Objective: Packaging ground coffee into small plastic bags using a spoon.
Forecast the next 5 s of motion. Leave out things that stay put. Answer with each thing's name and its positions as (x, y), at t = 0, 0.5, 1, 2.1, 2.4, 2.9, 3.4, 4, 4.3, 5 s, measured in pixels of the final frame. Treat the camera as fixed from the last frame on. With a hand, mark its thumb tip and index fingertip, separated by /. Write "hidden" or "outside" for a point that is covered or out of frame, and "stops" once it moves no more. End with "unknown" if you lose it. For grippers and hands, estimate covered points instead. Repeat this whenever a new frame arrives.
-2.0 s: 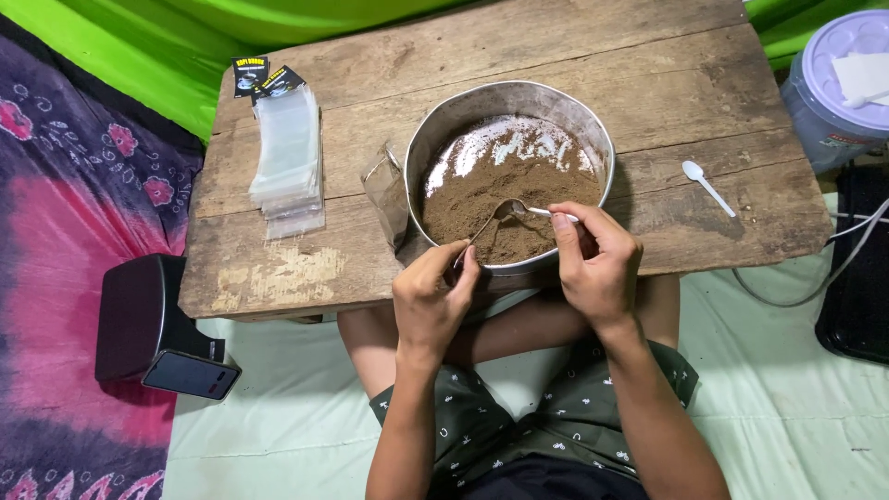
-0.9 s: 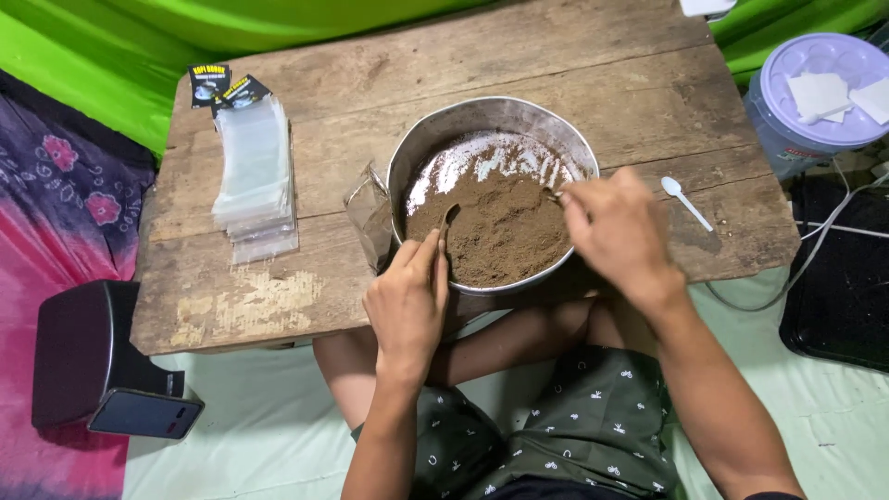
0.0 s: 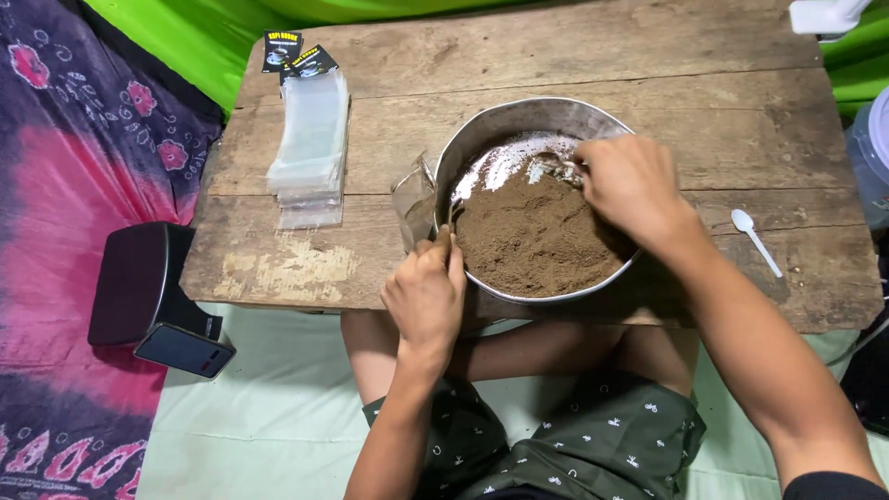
metal spoon: (451, 225) (467, 232) (446, 226) (436, 228) (439, 230) (459, 232) (497, 249) (498, 244) (497, 229) (502, 245)
coffee-stained white plastic spoon: (572, 165) (554, 203) (520, 169) (477, 185) (489, 200) (508, 196) (599, 214) (595, 245) (594, 182) (610, 246)
left hand: (451, 242)/(447, 232) (463, 248)/(463, 235) (443, 248)/(446, 239) (439, 253)/(439, 238) (441, 253)/(439, 238) (460, 251)/(457, 239) (486, 265)/(483, 247) (485, 271)/(490, 255) (489, 243)/(490, 232) (479, 264)/(482, 248)
right hand: (592, 173)/(587, 170) (581, 205)/(565, 203) (555, 170)/(548, 166) (498, 176)/(496, 181) (515, 186)/(496, 189) (545, 199)/(519, 188) (627, 225)/(617, 211) (618, 258)/(612, 249) (608, 188)/(606, 186) (654, 244)/(622, 243)

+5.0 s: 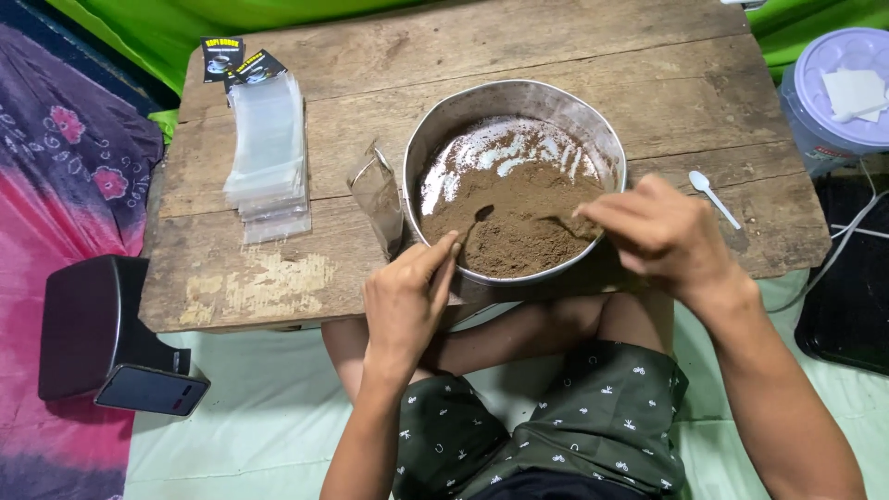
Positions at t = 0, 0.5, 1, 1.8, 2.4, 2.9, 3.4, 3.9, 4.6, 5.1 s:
metal spoon: (469, 229) (459, 217) (478, 224) (511, 211) (490, 218) (479, 214) (466, 193) (453, 192) (442, 193) (469, 195)
coffee-stained white plastic spoon: (572, 218) (520, 187) (565, 212) (586, 202) (590, 187) (582, 175) (518, 154) (518, 130) (518, 135) (526, 176)
left hand: (450, 251)/(450, 234) (447, 237)/(451, 226) (459, 254)/(466, 238) (499, 228)/(505, 218) (480, 237)/(485, 227) (468, 237)/(469, 226) (454, 225)/(450, 201) (440, 222)/(437, 212) (433, 228)/(428, 199) (454, 225)/(450, 204)
right hand: (612, 210)/(583, 213) (544, 185)/(525, 177) (591, 211)/(581, 206) (604, 210)/(607, 218) (606, 197)/(602, 206) (611, 186)/(596, 182) (538, 150)/(524, 157) (532, 124)/(526, 130) (539, 134)/(524, 125) (550, 185)/(533, 169)

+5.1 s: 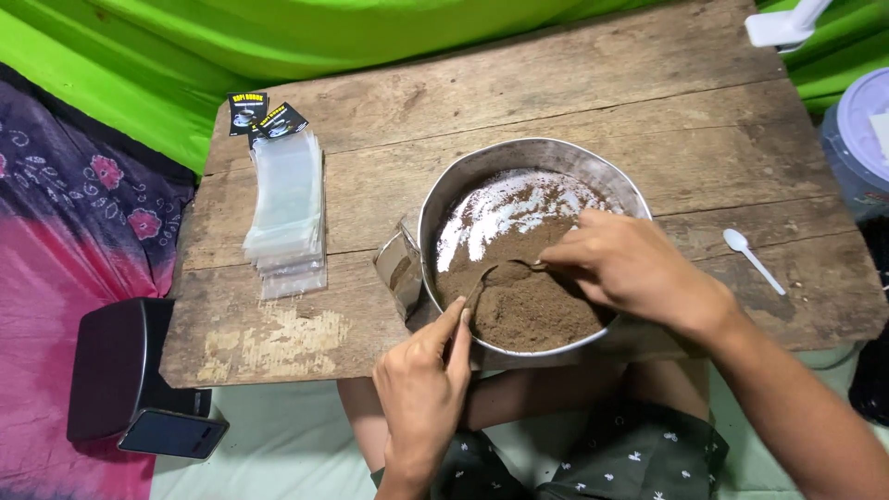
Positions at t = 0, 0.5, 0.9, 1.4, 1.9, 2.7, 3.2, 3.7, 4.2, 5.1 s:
metal spoon: (475, 293) (494, 299) (505, 304) (514, 307) (482, 344) (479, 338) (477, 337) (486, 331) (483, 335) (499, 338)
coffee-stained white plastic spoon: (538, 264) (581, 251) (605, 269) (588, 279) (594, 322) (542, 341) (558, 339) (547, 323) (548, 319) (567, 326)
left hand: (458, 326)/(455, 302) (481, 318)/(484, 303) (495, 326)/(498, 310) (498, 325)/(503, 309) (461, 368)/(468, 356) (452, 360)/(464, 354) (449, 359)/(463, 353) (454, 357)/(468, 350) (454, 355)/(469, 348) (475, 375)/(483, 356)
right hand: (563, 275)/(545, 256) (602, 261)/(587, 262) (633, 277)/(612, 268) (619, 288)/(590, 276) (616, 328)/(608, 320) (559, 352)/(553, 346) (572, 350)/(566, 341) (581, 344)/(559, 328) (594, 354)/(566, 328) (605, 347)/(579, 335)

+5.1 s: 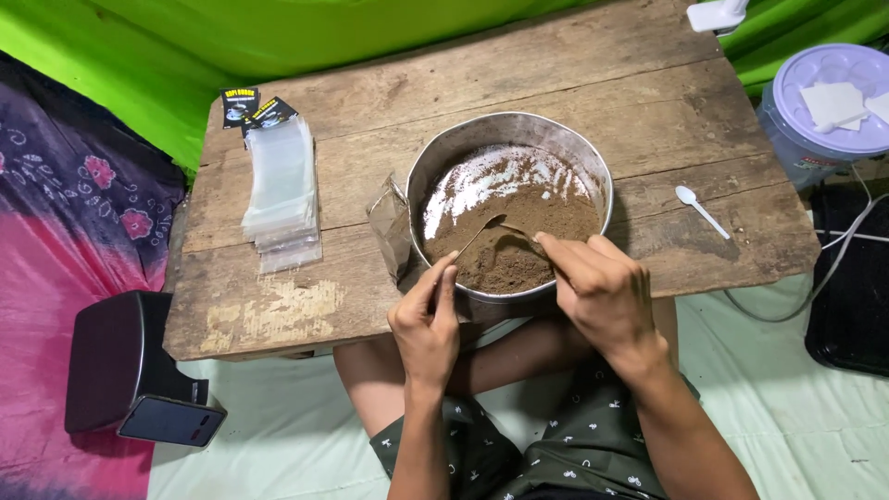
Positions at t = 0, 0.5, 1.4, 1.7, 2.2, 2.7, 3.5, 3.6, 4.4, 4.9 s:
metal spoon: (471, 240) (480, 259) (476, 266) (476, 267) (482, 268) (497, 260) (497, 257) stops
left hand: (452, 273)/(458, 257) (449, 297)/(466, 281) (439, 300)/(460, 288) (438, 300)/(462, 289) (441, 300)/(466, 289) (478, 298)/(484, 279) (477, 294)/(485, 273) stops
right hand: (562, 252)/(539, 241) (559, 239)/(547, 232) (557, 249)/(548, 245) (556, 247)/(549, 242) (545, 247)/(542, 244) (545, 240)/(536, 239) (550, 238)/(537, 240) (549, 238)/(536, 238) (544, 245)/(531, 243) (540, 242)/(528, 241)

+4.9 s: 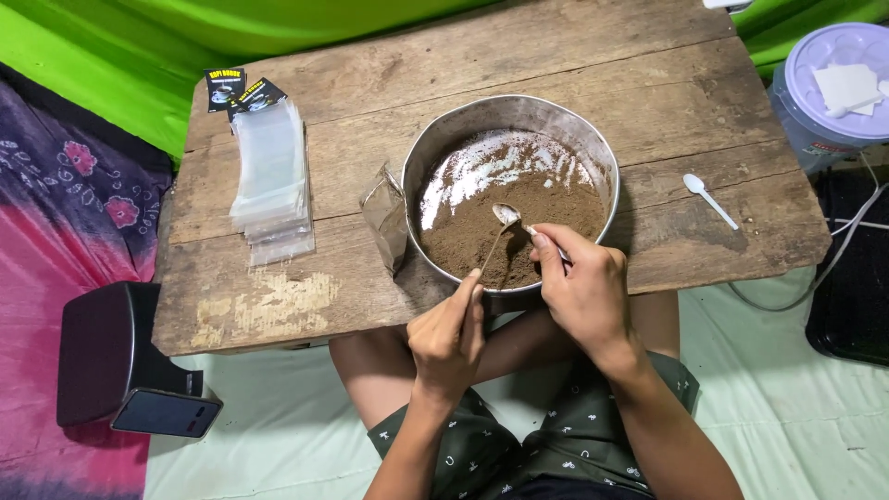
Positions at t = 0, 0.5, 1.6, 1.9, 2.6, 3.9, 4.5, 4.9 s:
metal spoon: (493, 249) (492, 248) (487, 254) (462, 252) (483, 253) (470, 250) (506, 214) (528, 173)
coffee-stained white plastic spoon: (532, 231) (531, 226) (529, 228) (531, 226) (523, 230) (587, 189) (579, 165) (582, 155)
left hand: (474, 287)/(482, 265) (476, 288)/(482, 268) (466, 288)/(471, 274) (442, 288)/(444, 275) (465, 287)/(469, 275) (448, 282)/(451, 271) (486, 241)/(490, 231) (515, 193)/(517, 187)
right hand: (541, 236)/(529, 235) (541, 229)/(529, 228) (535, 231)/(525, 228) (538, 234)/(531, 225) (532, 244)/(527, 229) (598, 185)/(597, 187) (582, 156)/(590, 147) (587, 140)/(592, 133)

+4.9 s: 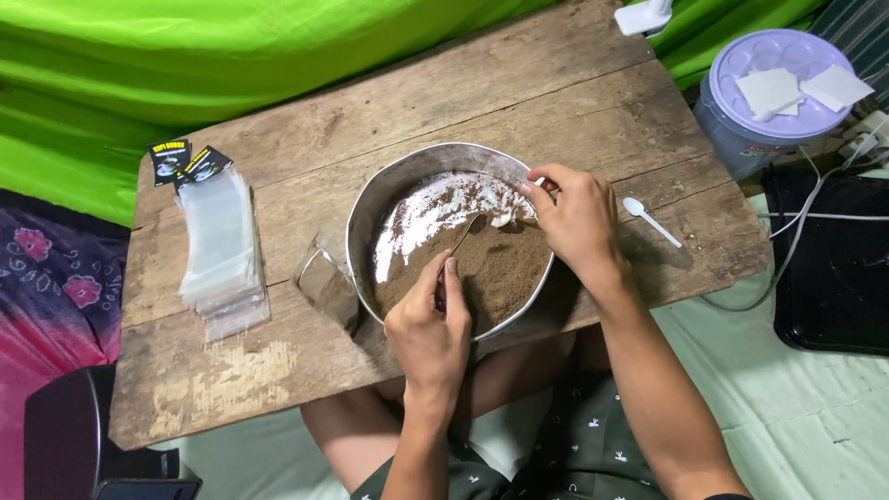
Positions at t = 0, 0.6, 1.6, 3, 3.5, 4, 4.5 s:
metal spoon: (460, 242) (457, 240) (420, 317) (509, 308) (517, 311) (499, 315) (519, 293)
coffee-stained white plastic spoon: (521, 204) (527, 207) (519, 242) stops
small clear plastic bag with coffee: (328, 285) (328, 285) (328, 285) (334, 290) (351, 304) (357, 309) (365, 319)
left hand: (448, 263)/(451, 255) (446, 263)/(448, 254) (406, 338)/(408, 334) (350, 334)/(309, 296) (382, 340)/(334, 306) (390, 349)/(337, 302) (392, 359)/(345, 309)
right hand: (524, 188)/(529, 179) (533, 182)/(548, 169) (436, 322)/(419, 310) (535, 290)/(521, 296) (546, 300)/(534, 302) (523, 302)/(516, 309) (548, 284)/(531, 286)

